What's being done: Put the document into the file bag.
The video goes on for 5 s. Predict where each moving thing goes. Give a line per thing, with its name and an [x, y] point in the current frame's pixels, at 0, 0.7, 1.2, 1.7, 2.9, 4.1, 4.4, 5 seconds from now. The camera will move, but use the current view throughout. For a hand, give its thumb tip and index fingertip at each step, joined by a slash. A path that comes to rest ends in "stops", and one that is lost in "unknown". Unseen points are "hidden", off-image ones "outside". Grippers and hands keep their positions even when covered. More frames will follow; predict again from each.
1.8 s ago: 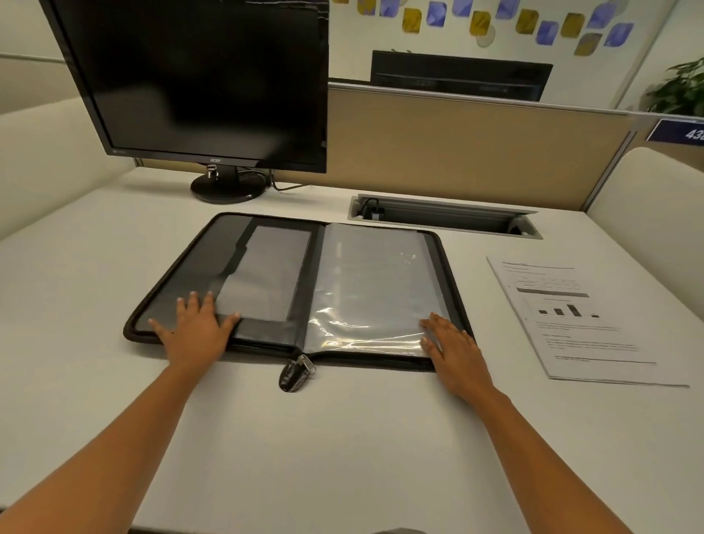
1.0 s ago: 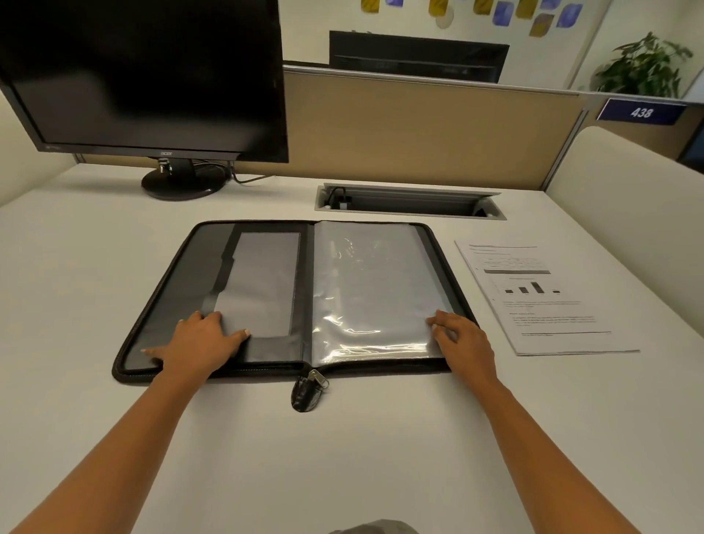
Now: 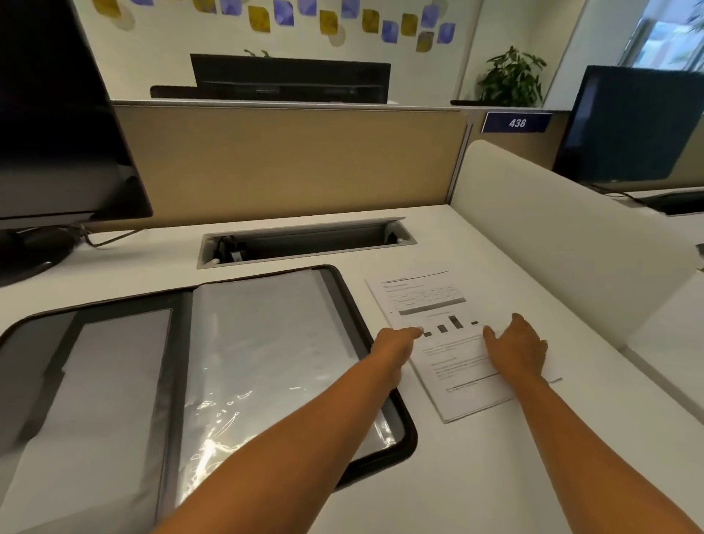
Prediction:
printed white paper document: [451, 334] [436, 331] [353, 263] [236, 282] [301, 255] [312, 220] [298, 201] [276, 209]
left hand: [421, 329]/[408, 334] [398, 339]/[404, 332] [298, 293]/[307, 280] [187, 328]/[182, 307] [205, 487]/[228, 419] [261, 344]/[253, 318] [266, 322]/[257, 324] [266, 321]/[273, 317]
right hand: [486, 330]/[515, 322] [496, 325]/[497, 321] [413, 278]/[414, 277] [300, 297]/[308, 282] [336, 279]/[339, 272] [333, 249]/[339, 243] [319, 232]/[324, 227] [300, 236]/[305, 229]

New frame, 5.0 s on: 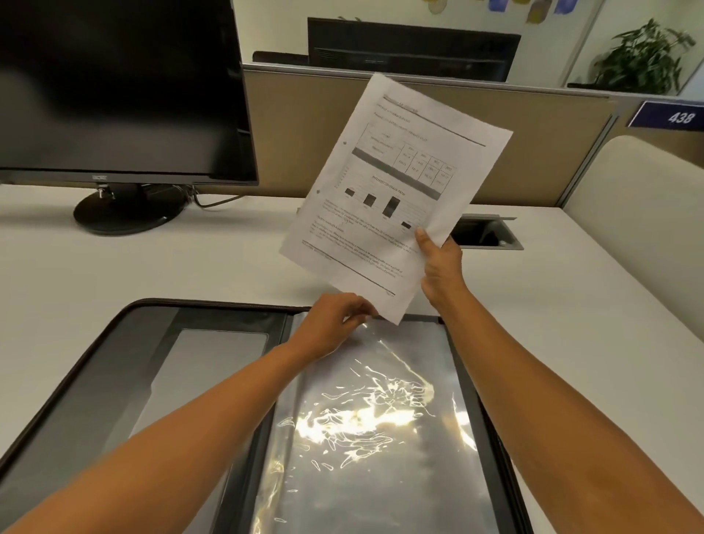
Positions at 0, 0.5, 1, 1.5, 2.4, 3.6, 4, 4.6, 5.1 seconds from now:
printed white paper document: [394, 196] [396, 246] [395, 255] [388, 264] [380, 256] [377, 258] [374, 258] [365, 289] [364, 311]
left hand: [367, 315]/[373, 311] [342, 320]/[342, 299] [311, 311]/[313, 306] [300, 313]/[304, 301] [301, 288]/[299, 281] [318, 296]/[310, 295] [322, 288]/[308, 287] [308, 291]/[301, 279] [309, 286]/[305, 281]
right hand: [414, 229]/[417, 221] [421, 258]/[422, 251] [419, 272]/[417, 265] [416, 280]/[411, 273] [409, 272]/[406, 268] [406, 271]/[404, 265] [405, 271]/[403, 265] [397, 295]/[391, 283] [405, 288]/[397, 280]

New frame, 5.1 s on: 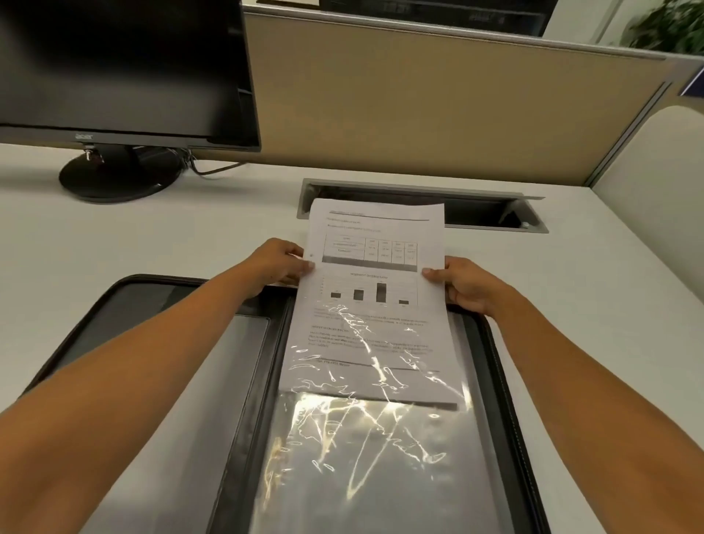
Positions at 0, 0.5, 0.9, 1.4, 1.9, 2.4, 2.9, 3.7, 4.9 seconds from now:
printed white paper document: [374, 295] [379, 334] [377, 365] [379, 381] [378, 394] [372, 453] [365, 512] [376, 472] [376, 472]
left hand: [315, 267]/[311, 260] [309, 287]/[310, 284] [318, 267]/[312, 249] [314, 281]/[320, 256] [299, 299]/[289, 271] [282, 315]/[274, 286] [283, 316]/[275, 287] [283, 308]/[273, 279] [247, 328]/[229, 296]
right hand: [420, 272]/[411, 263] [436, 259]/[431, 261] [436, 285]/[429, 285] [424, 265]/[425, 265] [396, 276]/[408, 277] [371, 291]/[375, 294] [353, 318]/[377, 338] [369, 309]/[373, 273] [397, 348]/[410, 313]

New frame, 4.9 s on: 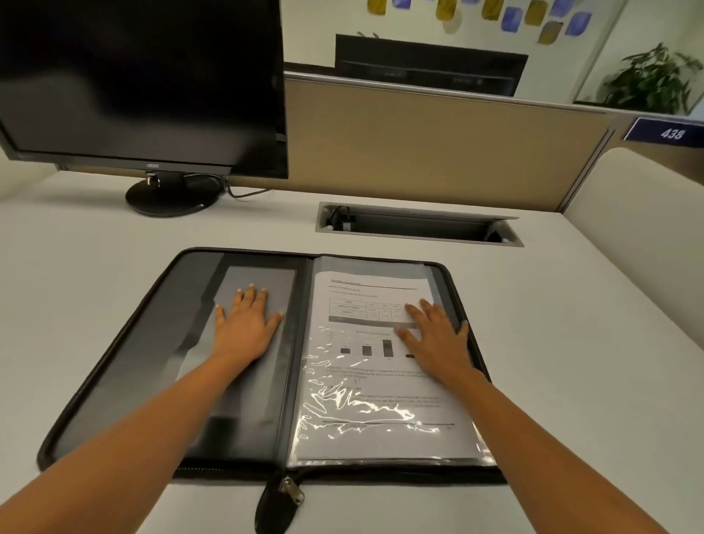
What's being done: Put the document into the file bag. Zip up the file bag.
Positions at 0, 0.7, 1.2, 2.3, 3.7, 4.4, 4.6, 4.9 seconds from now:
blue and black zippered file bag: [297, 352] [297, 352] [294, 371] [418, 362] [398, 353] stops
left hand: [279, 308]/[264, 285] [146, 370]/[105, 360] [107, 316]/[85, 311] [363, 379]/[359, 363] [295, 451]/[294, 440] [279, 460]/[286, 431] [278, 458]/[282, 431] [271, 451]/[272, 433]
right hand: [398, 325]/[408, 301] [452, 381]/[467, 356] [451, 386]/[467, 361] [528, 349]/[515, 344] [415, 443]/[427, 402] [283, 459]/[301, 452] [293, 450]/[301, 455] [317, 441]/[323, 450]

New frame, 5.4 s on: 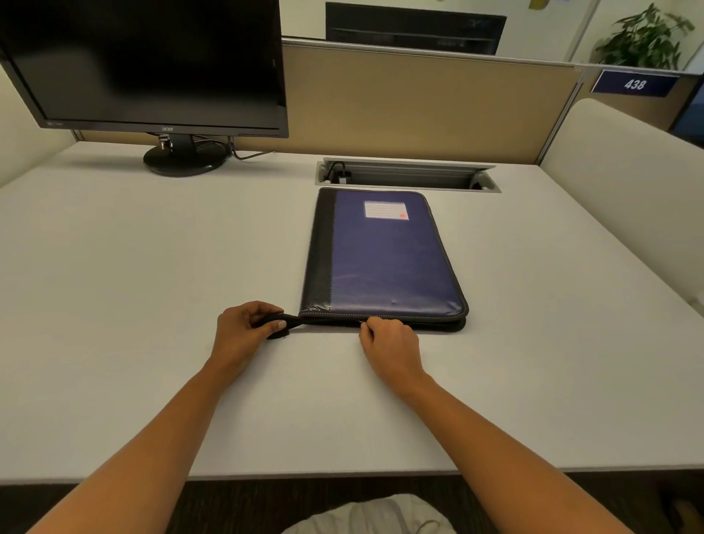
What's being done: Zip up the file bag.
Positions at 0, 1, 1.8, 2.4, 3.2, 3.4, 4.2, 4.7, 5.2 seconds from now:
blue and black zippered file bag: [378, 253] [380, 253] [380, 252] [376, 252] [374, 251] [376, 251] [373, 248] [370, 248] [362, 247]
left hand: [281, 326]/[281, 313] [328, 316]/[325, 281] [322, 310]/[322, 280] [309, 306]/[313, 277] [351, 325]/[340, 302] [355, 313]/[342, 299] [360, 297]/[342, 292] [355, 296]/[335, 295] [338, 294]/[317, 296]
right hand: [365, 318]/[367, 336] [362, 316]/[364, 331] [375, 317]/[376, 336] [406, 331]/[412, 349] [394, 343]/[401, 352] [369, 341]/[377, 348] [391, 331]/[400, 339] [399, 319]/[403, 339] [419, 322]/[426, 339]

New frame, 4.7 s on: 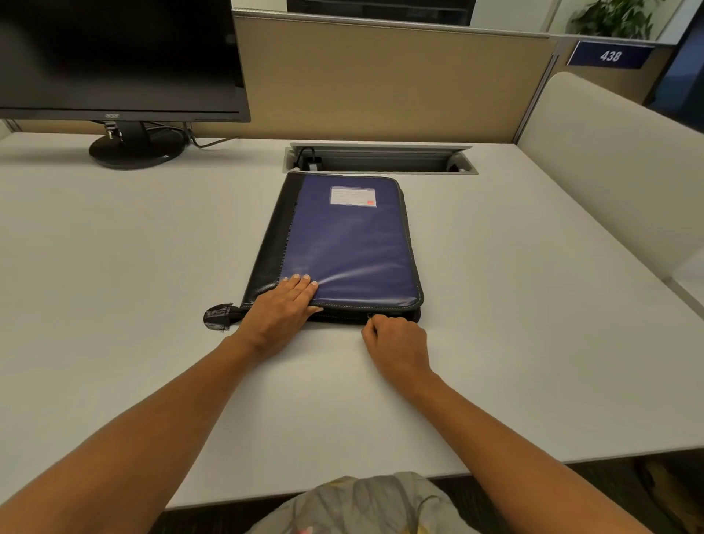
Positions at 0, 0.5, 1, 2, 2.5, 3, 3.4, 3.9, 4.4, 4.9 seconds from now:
blue and black zippered file bag: [339, 241] [331, 241] [331, 240] [327, 242] [323, 243] [319, 244] [311, 247] [306, 247] [302, 254] [297, 254]
left hand: [323, 295]/[305, 294] [306, 294]/[286, 295] [338, 306]/[332, 268] [333, 319]/[315, 306] [369, 318]/[355, 279] [366, 316]/[368, 281] [334, 328]/[336, 302] [336, 320]/[318, 316] [313, 327]/[307, 314] [289, 348]/[282, 326]
right hand: [373, 317]/[377, 337] [393, 318]/[401, 337] [381, 314]/[386, 333] [404, 308]/[415, 325] [397, 312]/[395, 307] [374, 320]/[373, 320] [363, 310]/[364, 310] [343, 329]/[342, 330] [355, 299]/[356, 304] [339, 306]/[340, 313]

